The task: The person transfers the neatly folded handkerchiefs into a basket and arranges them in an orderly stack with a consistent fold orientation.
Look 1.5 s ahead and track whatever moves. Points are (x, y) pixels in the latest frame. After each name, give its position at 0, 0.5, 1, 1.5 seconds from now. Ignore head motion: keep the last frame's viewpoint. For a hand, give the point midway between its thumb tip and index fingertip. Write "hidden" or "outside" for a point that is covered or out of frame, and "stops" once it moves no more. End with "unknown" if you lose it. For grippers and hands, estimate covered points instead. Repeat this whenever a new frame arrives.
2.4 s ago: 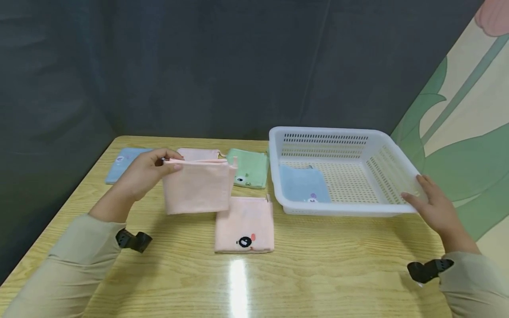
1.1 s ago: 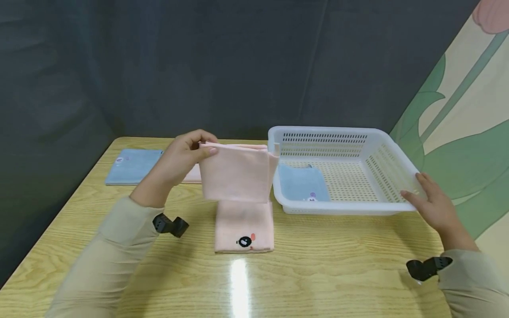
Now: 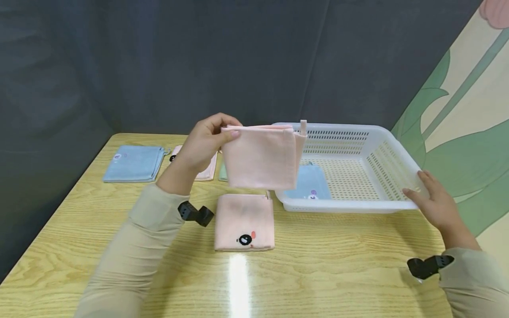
plain pink folded handkerchief: (262, 158) (275, 155) (286, 156) (300, 157)
left hand: (246, 130) (259, 127) (269, 128) (282, 128)

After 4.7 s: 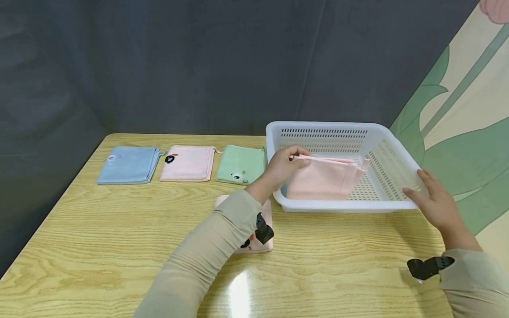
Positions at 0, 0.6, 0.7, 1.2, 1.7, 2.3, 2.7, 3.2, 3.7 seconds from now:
plain pink folded handkerchief: (323, 179) (319, 179) (318, 178) (313, 177) (310, 176) (307, 179) stops
left hand: (316, 159) (316, 156) (316, 156) (311, 156) (306, 153) (308, 157) (311, 152) (299, 150) (275, 162)

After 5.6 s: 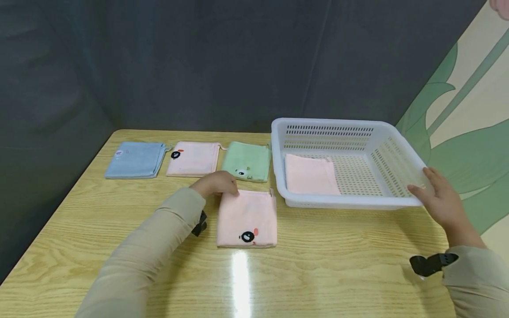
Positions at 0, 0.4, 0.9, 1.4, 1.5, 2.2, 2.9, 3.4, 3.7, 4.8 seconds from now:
pink folded handkerchief with black emblem: (247, 218) (248, 219) (248, 218) (248, 214) (248, 212) (240, 197) (237, 182) (238, 165) (241, 159) (267, 147)
left hand: (241, 194) (240, 194) (243, 194) (244, 187) (244, 184) (235, 173) (232, 160) (230, 143) (232, 136) (256, 119)

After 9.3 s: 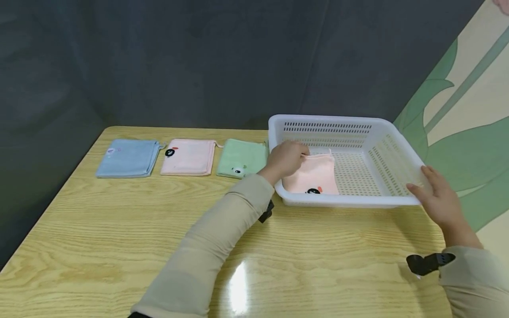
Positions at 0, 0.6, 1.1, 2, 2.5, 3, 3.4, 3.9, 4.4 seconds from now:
left hand: (314, 157) (307, 150) (311, 153) (286, 144) (258, 146) (222, 144) (193, 145) (152, 148) (128, 154)

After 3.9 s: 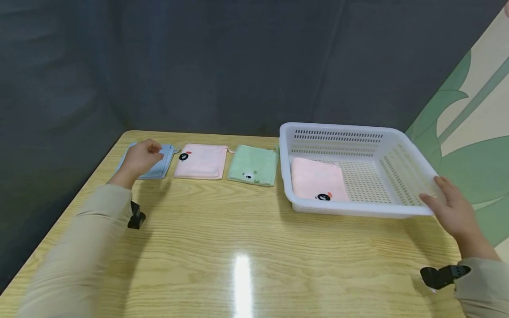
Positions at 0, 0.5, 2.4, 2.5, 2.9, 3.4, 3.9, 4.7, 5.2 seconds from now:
blue folded handkerchief: (155, 165) (155, 165) (155, 165) (154, 164) (148, 159) (147, 160) (144, 159) (142, 151) (132, 145)
left hand: (167, 151) (145, 157) (121, 172) unknown

